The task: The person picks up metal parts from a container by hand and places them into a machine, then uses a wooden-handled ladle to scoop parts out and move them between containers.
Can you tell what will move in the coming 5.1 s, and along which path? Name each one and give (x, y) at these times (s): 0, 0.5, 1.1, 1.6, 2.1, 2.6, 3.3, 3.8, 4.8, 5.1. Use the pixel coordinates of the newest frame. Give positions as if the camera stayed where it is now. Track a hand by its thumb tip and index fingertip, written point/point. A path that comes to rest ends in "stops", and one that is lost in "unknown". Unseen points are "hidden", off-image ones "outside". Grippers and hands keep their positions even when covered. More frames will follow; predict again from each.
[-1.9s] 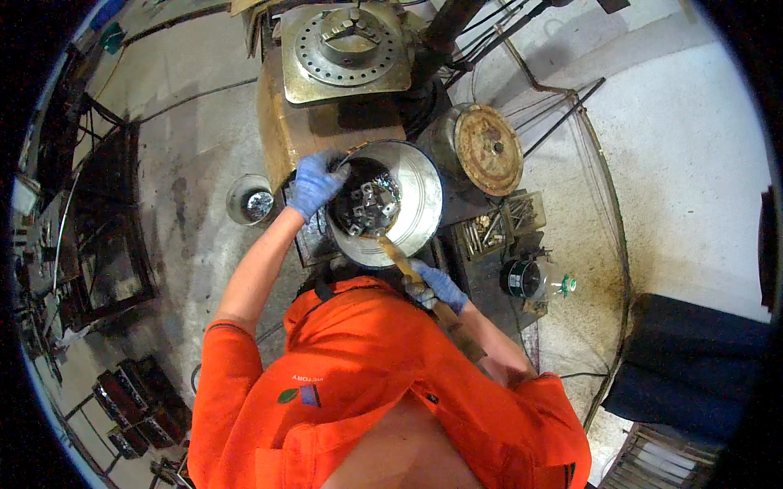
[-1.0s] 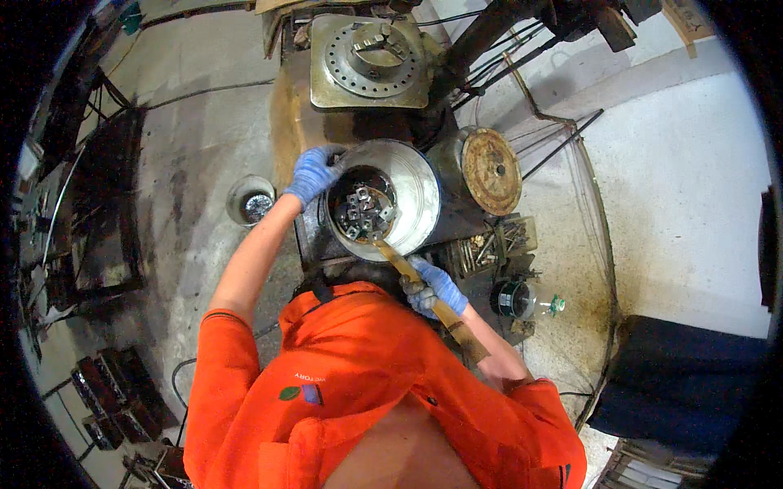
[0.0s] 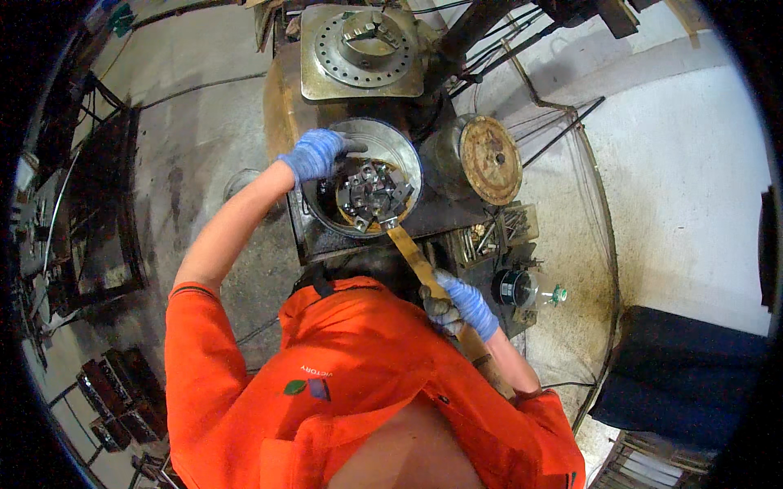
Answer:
large galvanized metal bucket: (361, 180) (361, 180) (361, 180) (361, 180) (361, 180) (361, 180) (361, 180) (389, 193) (388, 192) (381, 185)
left hand: (342, 162)/(362, 149) (349, 156)/(358, 155) (350, 160)/(362, 152) (355, 167)/(363, 157) (363, 167)/(374, 161) (366, 169)/(370, 161) (303, 152)/(297, 145) (350, 159)/(346, 151) (352, 158)/(353, 147) (346, 146)/(340, 139)
right hand: (436, 273)/(423, 285) (437, 270)/(423, 290) (434, 262)/(423, 284) (433, 259)/(424, 281) (433, 256)/(424, 282) (431, 252)/(421, 279) (424, 243)/(415, 266) (423, 250)/(413, 269) (419, 240)/(411, 260) (427, 244)/(417, 268)

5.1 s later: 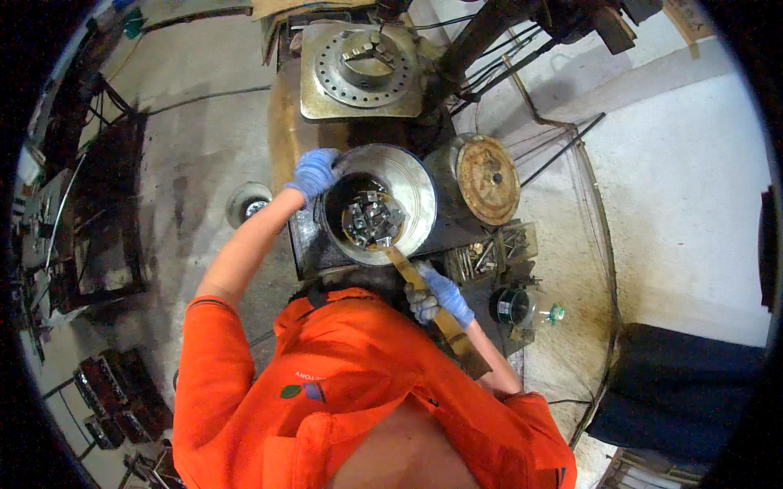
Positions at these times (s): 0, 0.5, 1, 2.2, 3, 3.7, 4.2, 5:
large galvanized metal bucket: (378, 204) (364, 196) (362, 195) stops
left hand: (345, 165)/(340, 157) (323, 156)/(320, 151) stops
right hand: (421, 264)/(411, 287) (449, 291)/(428, 308) (454, 298)/(432, 310) (453, 298)/(435, 314) (454, 295)/(437, 314) stops

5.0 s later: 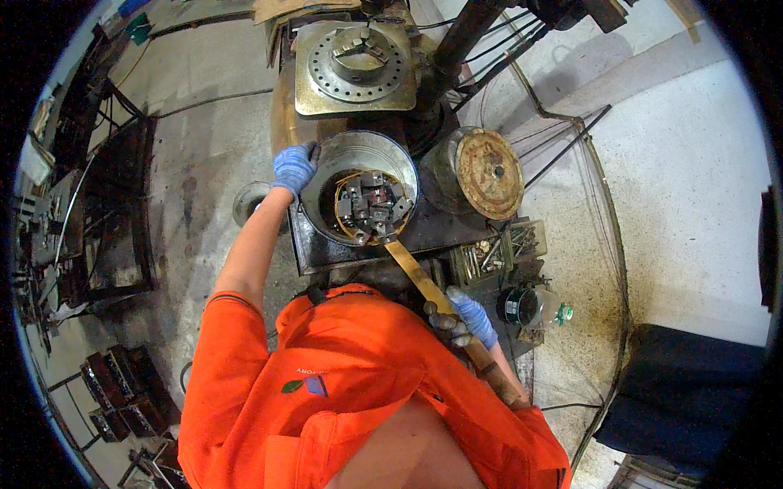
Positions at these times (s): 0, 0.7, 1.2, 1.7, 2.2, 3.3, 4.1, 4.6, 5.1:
wooden-handled strainer ladle: (409, 263) (409, 262) (409, 269) (417, 286) (424, 289) (429, 274) stops
heap of square metal parts: (372, 205) (370, 206) (360, 212) (349, 217) (355, 215) (366, 202) stops
left hand: (318, 149)/(314, 147) (321, 149)/(315, 147) (302, 250)/(307, 244) (423, 256)/(446, 258) (436, 260)/(452, 257) (448, 255)/(463, 254) (448, 249)/(469, 252) stops
right hand: (452, 288)/(433, 308) (450, 277)/(427, 300) (459, 269)/(434, 297) (471, 298)/(431, 329) (477, 317)/(432, 346) (487, 324)/(462, 349) (490, 316)/(460, 347) stops

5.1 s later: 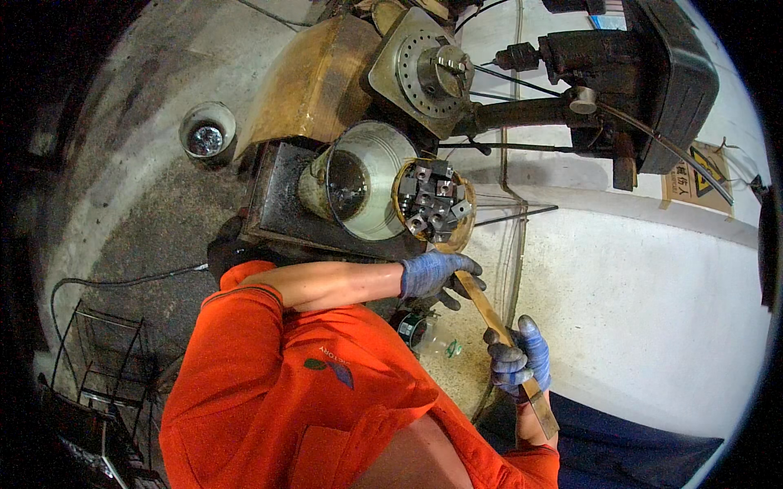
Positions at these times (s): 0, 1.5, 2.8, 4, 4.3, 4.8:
wooden-handled strainer ladle: (465, 278) (460, 284) (451, 254) hidden hidden hidden
heap of square metal parts: (433, 199) (438, 196) (392, 145) hidden hidden hidden
left hand: (473, 268)/(479, 274) (469, 276)/(476, 284) (459, 222)/(466, 223) unknown

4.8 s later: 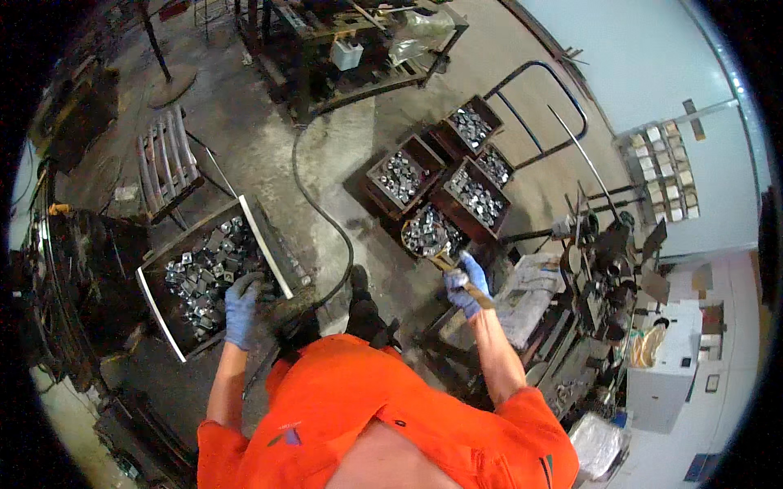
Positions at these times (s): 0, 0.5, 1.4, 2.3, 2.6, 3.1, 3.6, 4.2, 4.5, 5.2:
wooden-handled strainer ladle: (445, 263) (421, 190) (430, 180) (356, 146) (337, 175) hidden hidden (173, 249) (103, 332) (72, 286)
heap of square metal parts: (425, 233) (405, 172) hidden hidden hidden hidden hidden hidden hidden hidden
left hand: (259, 285)/(262, 276) (247, 300)/(241, 297) (247, 306)/(240, 302) (231, 363)/(222, 355) (257, 485)/(250, 482) outside/(284, 487) (274, 488)/(267, 484) (200, 474)/(197, 470) (175, 462)/(172, 456) (95, 442)/(90, 437)
right hand: (463, 252)/(445, 258) (409, 200)/(415, 210) (421, 196)/(430, 204) (350, 182)/(361, 191) (324, 201)/(332, 204) (308, 229)/(310, 236) (320, 229)/(321, 235) (199, 262)/(204, 293) (128, 334)/(131, 365) (82, 297)/(85, 310)

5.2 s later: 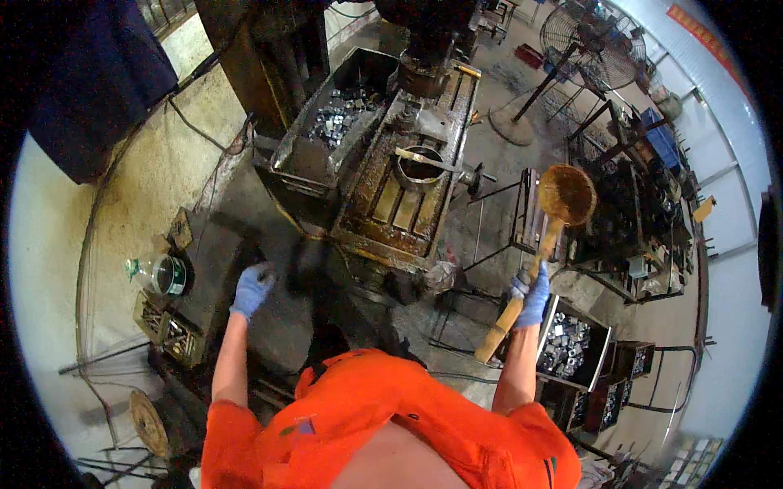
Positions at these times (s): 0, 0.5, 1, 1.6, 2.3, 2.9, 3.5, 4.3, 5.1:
wooden-handled strainer ladle: (546, 247) (497, 303) (447, 291) (417, 298) (408, 280) (383, 274) (372, 258) stops
handful of small metal parts: hidden hidden hidden hidden hidden (348, 124) (387, 192) (400, 209) (399, 207)
left hand: (272, 277)/(269, 265) (316, 129)/(326, 123) (317, 147)/(324, 151) (307, 163)/(315, 168) (321, 169)/(321, 170) (335, 138)/(348, 130) (387, 180)/(404, 175) (310, 164)/(314, 170) (319, 163)/(327, 165)
right hand: (545, 264)/(528, 266) (502, 339)/(473, 332) (444, 339)/(412, 328) (390, 336)/(365, 322) (379, 317)/(354, 309) (374, 313)/(345, 300) (375, 299)/(342, 291) (361, 303)/(331, 298) (358, 298)/(325, 287)

